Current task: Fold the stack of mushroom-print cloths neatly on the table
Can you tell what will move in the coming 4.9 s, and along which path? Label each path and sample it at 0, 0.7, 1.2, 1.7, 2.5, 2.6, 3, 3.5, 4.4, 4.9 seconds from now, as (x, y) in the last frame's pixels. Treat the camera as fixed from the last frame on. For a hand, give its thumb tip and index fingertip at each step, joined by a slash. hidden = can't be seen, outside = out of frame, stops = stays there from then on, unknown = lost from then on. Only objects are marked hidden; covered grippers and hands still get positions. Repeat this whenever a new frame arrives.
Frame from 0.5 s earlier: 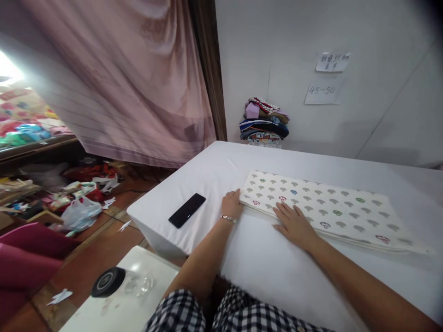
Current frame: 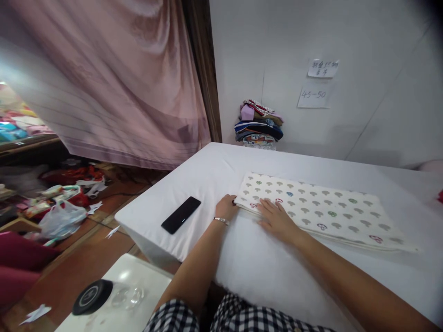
white mushroom-print cloth: (311, 205) (310, 206) (311, 204) (311, 205) (309, 204) (309, 205) (309, 206) (308, 205) (301, 200) (309, 204)
left hand: (238, 204)/(239, 200) (236, 205)/(237, 208) (241, 208)/(238, 204) (236, 206)/(237, 207) (238, 205)/(239, 208) (238, 205)/(240, 208) (237, 205)/(239, 209) (239, 201)/(237, 209) (243, 197)/(235, 194) (248, 191)/(239, 193)
right hand: (260, 221)/(256, 206) (245, 206)/(244, 204) (248, 200)/(246, 202) (247, 204)/(244, 204) (246, 206)/(245, 207) (246, 206)/(245, 207) (249, 203)/(244, 199) (246, 207)/(242, 204) (416, 238)/(411, 234) (382, 221)/(388, 229)

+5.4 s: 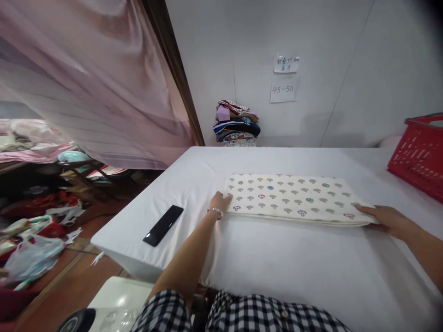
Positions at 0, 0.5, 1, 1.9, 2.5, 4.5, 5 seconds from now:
left hand: (230, 195)/(224, 195) (243, 188)/(237, 182) (248, 182)/(242, 176) (268, 185)/(263, 176) (269, 184)/(264, 176) (244, 203)/(240, 194) (233, 194)/(227, 189)
right hand: (353, 203)/(356, 204) (328, 192)/(331, 182) (308, 186)/(309, 179) (294, 187)/(293, 178) (313, 190)/(313, 182) (327, 208)/(324, 198) (299, 197)/(299, 188)

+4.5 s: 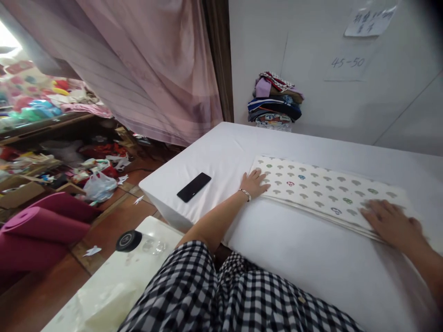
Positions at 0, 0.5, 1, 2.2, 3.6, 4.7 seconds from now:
white mushroom-print cloth: (324, 192) (324, 192) (324, 192) (324, 190) (319, 188) (317, 187)
left hand: (270, 185)/(267, 175) (260, 174)/(254, 168) unknown
right hand: (367, 213)/(365, 202) (335, 193)/(337, 185) (314, 183)/(315, 175) (311, 206)/(305, 206) (309, 206)/(303, 202) (379, 225)/(365, 218)

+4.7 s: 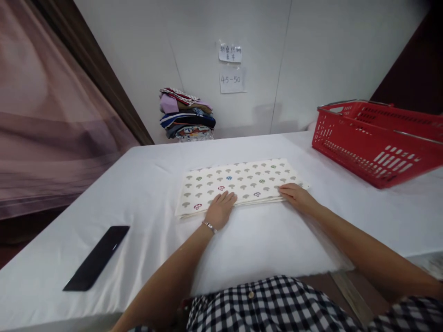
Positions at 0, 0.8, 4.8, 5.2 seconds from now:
white mushroom-print cloth: (242, 184) (242, 184) (276, 175) (275, 176)
left hand: (232, 206)/(237, 198) (233, 206)/(237, 198) (280, 181)/(273, 171) (279, 183)/(273, 174)

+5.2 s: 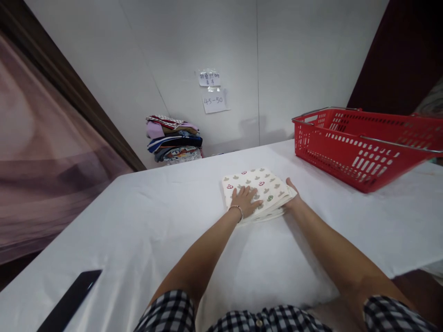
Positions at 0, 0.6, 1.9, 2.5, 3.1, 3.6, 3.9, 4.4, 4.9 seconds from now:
white mushroom-print cloth: (257, 194) (256, 193) (254, 196) (245, 206) (245, 206) (253, 204) (251, 204) (247, 207) (247, 205)
left hand: (262, 201)/(257, 190) (241, 194)/(239, 189) (233, 198)/(222, 186) (229, 189)/(223, 182) (241, 195)/(234, 185) unknown

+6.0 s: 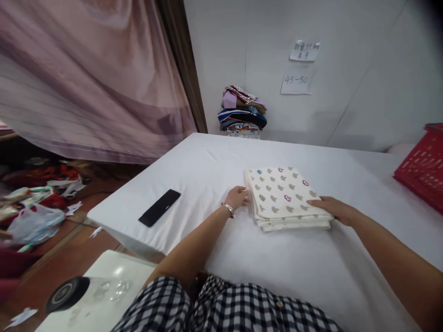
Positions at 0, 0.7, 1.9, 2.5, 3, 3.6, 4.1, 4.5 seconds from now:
white mushroom-print cloth: (285, 196) (282, 196) (289, 206) (287, 208) (287, 206) stops
left hand: (249, 191)/(247, 189) (265, 203)/(256, 213) (265, 225)/(259, 230) (266, 227)/(260, 230) (262, 222)/(259, 226) (265, 218)/(259, 224) (260, 220)/(255, 228) (280, 207)/(278, 190)
right hand: (307, 199)/(308, 203) (310, 198)/(314, 199) (272, 220)/(268, 222) (274, 221)/(272, 224) (271, 230)/(268, 230) (326, 207)/(323, 204) (321, 216)/(320, 211) (295, 197)/(293, 184)

